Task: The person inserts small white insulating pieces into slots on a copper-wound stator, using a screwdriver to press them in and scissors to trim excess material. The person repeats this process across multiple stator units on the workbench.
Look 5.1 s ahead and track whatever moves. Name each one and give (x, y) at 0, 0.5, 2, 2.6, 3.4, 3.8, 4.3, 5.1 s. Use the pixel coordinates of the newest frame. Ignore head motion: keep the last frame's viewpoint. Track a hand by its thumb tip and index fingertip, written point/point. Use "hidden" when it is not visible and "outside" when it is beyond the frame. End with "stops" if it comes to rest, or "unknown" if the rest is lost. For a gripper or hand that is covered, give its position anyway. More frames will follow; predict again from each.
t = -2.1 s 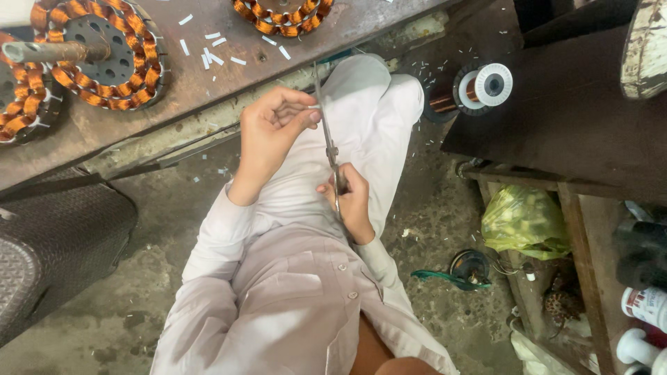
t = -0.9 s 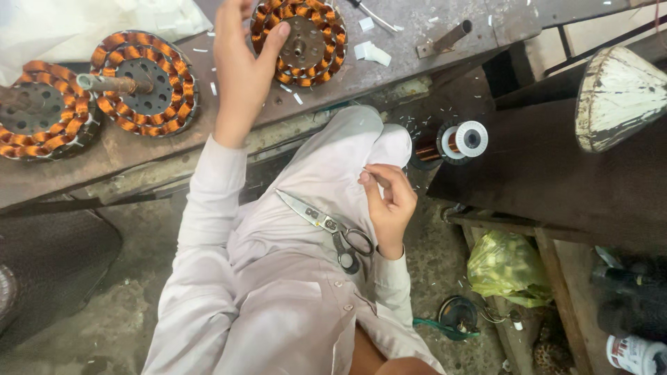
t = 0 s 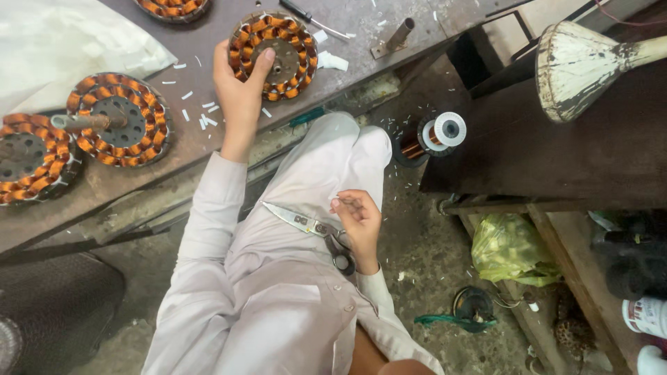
copper-wound stator with shaft: (274, 57) (285, 47) (298, 81) (289, 89) (290, 94) (288, 91) (292, 90) (294, 88)
small white insulating piece: (337, 200) (305, 196) (305, 84) (301, 95) (302, 97) (301, 91) (303, 93) (309, 90)
left hand: (269, 49)/(243, 27) (277, 33)/(260, 16) (293, 85)/(289, 61) (287, 94)/(293, 62) (286, 99)/(289, 67) (279, 88)/(286, 62) (286, 86)/(287, 63) (287, 84)/(286, 61)
right hand: (334, 202)/(339, 195) (310, 203)/(312, 195) (318, 91)/(314, 80) (313, 94)/(307, 86) (305, 92)/(304, 89) (299, 83)/(303, 83) (310, 90)/(303, 84) (313, 86)/(311, 83)

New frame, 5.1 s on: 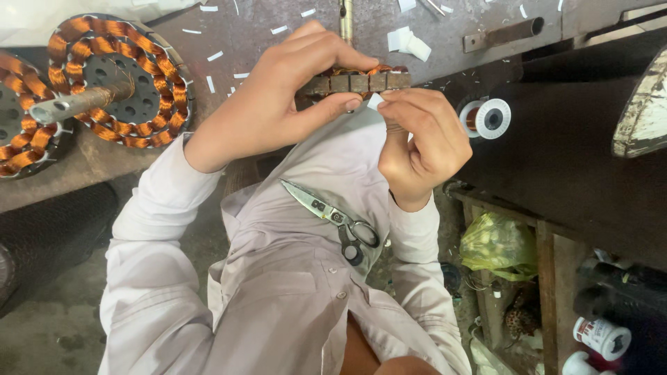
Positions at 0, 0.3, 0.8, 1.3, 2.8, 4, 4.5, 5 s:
copper-wound stator with shaft: (351, 82) (354, 74) (354, 77) (345, 68) (348, 71) (341, 76) (352, 76) (355, 82)
black-handled screwdriver: (432, 6) (432, 6) (432, 6) outside (482, 93) (486, 79) (289, 139) (390, 177)
small white insulating piece: (375, 101) (393, 273) outside stops
left hand: (355, 106)/(362, 71) (358, 95)/(361, 57) (351, 93)/(356, 55) (347, 86)/(350, 48) (350, 88)/(353, 51) (352, 95)/(353, 54) (282, 111)/(349, 57) (338, 96)/(343, 65)
right hand: (386, 106)/(389, 111) (408, 288)/(421, 270) (447, 281)/(466, 295) outside (496, 116)/(454, 75) (460, 54)/(438, 64) (288, 96)/(311, 101) (341, 136)/(371, 124)

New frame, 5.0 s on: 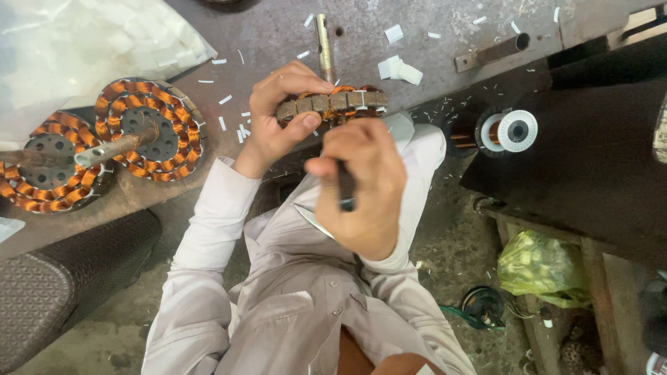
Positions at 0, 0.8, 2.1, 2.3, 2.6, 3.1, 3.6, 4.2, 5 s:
copper-wound stator with shaft: (332, 104) (337, 106) (344, 110) (350, 111) (344, 105) (355, 88) stops
black-handled screwdriver: (344, 182) (445, 147) outside (452, 23) stops
small white insulating piece: (425, 371) (425, 371) (425, 371) (425, 371) (425, 371) (411, 219) (400, 103) (382, 110) (386, 98)
left hand: (318, 117)/(322, 91) (329, 119)/(330, 89) (350, 114)/(348, 79) (354, 112)/(352, 78) (348, 108)/(347, 76) (358, 100)/(358, 68) (358, 106)/(356, 72) (359, 112)/(357, 77) (361, 105)/(354, 72)
right hand: (308, 151)/(331, 139) (426, 144)/(432, 118) outside outside outside outside (398, 117)/(401, 118) (384, 112)/(384, 112) (374, 109)/(368, 101)

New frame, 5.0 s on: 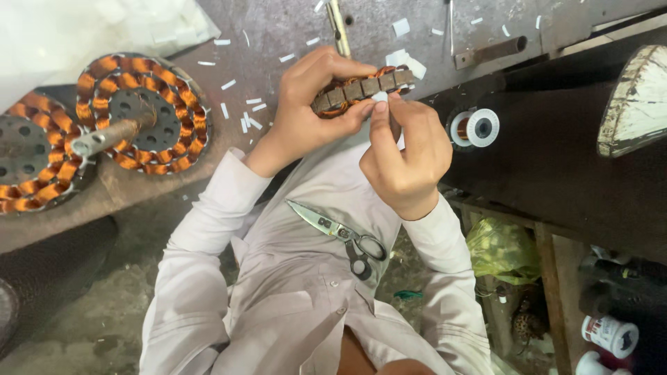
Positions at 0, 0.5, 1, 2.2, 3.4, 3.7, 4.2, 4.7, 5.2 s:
copper-wound stator with shaft: (361, 91) (360, 90) (376, 86) (372, 96) (366, 130) (368, 129) (383, 81) (374, 82) (361, 86)
black-handled screwdriver: (451, 21) (451, 21) (451, 21) (451, 21) (451, 21) (451, 21) outside (534, 92) (446, 94)
left hand: (368, 104)/(365, 70) (367, 104)/(363, 71) (376, 100)/(367, 74) (372, 108)/(372, 80) (386, 163)/(373, 132) (386, 157)/(373, 126) (382, 86)/(372, 47) (376, 105)/(371, 64) (376, 102)/(375, 64)
right hand: (385, 111)/(382, 103) (391, 113)/(381, 103) (392, 124)/(396, 109) (403, 121)/(400, 116) (370, 185)/(387, 132) (379, 175)/(389, 120) outside (556, 78)/(538, 56) (436, 85)/(435, 71)

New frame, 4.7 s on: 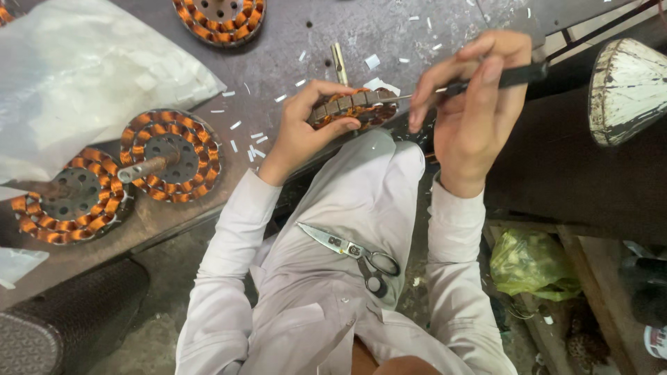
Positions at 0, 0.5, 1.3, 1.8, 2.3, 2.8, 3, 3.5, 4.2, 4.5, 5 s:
copper-wound stator with shaft: (352, 107) (344, 112) (348, 106) (347, 111) (347, 118) (352, 114) (346, 107) (341, 114) (328, 91) stops
black-handled screwdriver: (464, 85) (393, 100) (442, 108) (424, 96) (417, 118) (436, 124) (448, 69) (406, 42) (407, 61) stops
left hand: (358, 126)/(347, 94) (356, 123)/(350, 93) (348, 120)/(337, 94) (355, 124)/(352, 95) (355, 128)/(350, 100) (358, 125)/(353, 99) (346, 116)/(338, 96) (338, 115)/(326, 98) (319, 86)/(306, 59) (311, 99)/(294, 82) (296, 141)/(285, 131)
right hand: (475, 71)/(464, 60) (383, 94)/(387, 86) (446, 103)/(463, 80) (421, 90)/(457, 43) (414, 112)/(430, 97) (449, 108)/(453, 99) (447, 31)/(456, 20) (409, 67)/(413, 54) (403, 82)/(409, 83) (415, 76)/(419, 77) (418, 87)/(425, 88)

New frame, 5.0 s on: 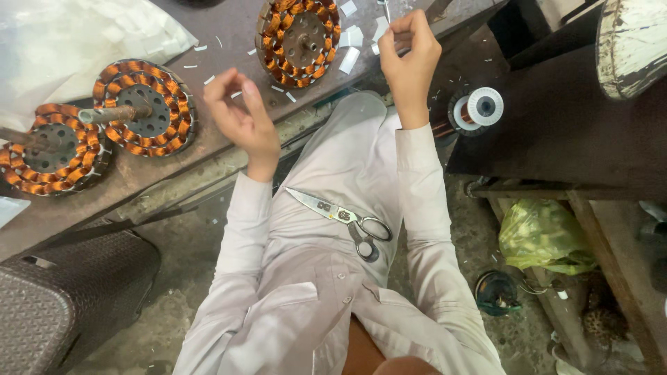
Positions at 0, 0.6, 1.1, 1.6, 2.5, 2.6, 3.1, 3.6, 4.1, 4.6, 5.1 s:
metal scissors: (344, 215) (344, 215) (344, 215) (344, 215) (324, 211) (316, 203) (268, 182) (261, 178) (320, 210) (321, 230) (300, 236)
small white insulating piece: hidden (384, 20) (359, 126) (313, 131) (218, 143) (218, 150) (224, 148) (223, 151) (229, 146) (197, 85) (205, 94)
left hand: (250, 84)/(237, 73) (342, 124)/(336, 108) (351, 132)/(355, 119) (363, 163)/(365, 158) (213, 144)/(209, 136) (213, 151)/(208, 142) (216, 154)/(212, 146) (219, 158)/(215, 150) (224, 150)/(215, 151) (192, 90)/(191, 82) (199, 107)/(204, 90)
right hand: (387, 23)/(394, 23) (381, 19)/outside (371, 121)/(378, 102) (374, 207)/(381, 194) (328, 241)/(334, 242) (313, 237)/(319, 233) (254, 206)/(270, 197) (256, 197)/(273, 199) (313, 236)/(333, 235) (342, 251)/(336, 224) (270, 204)/(266, 185)

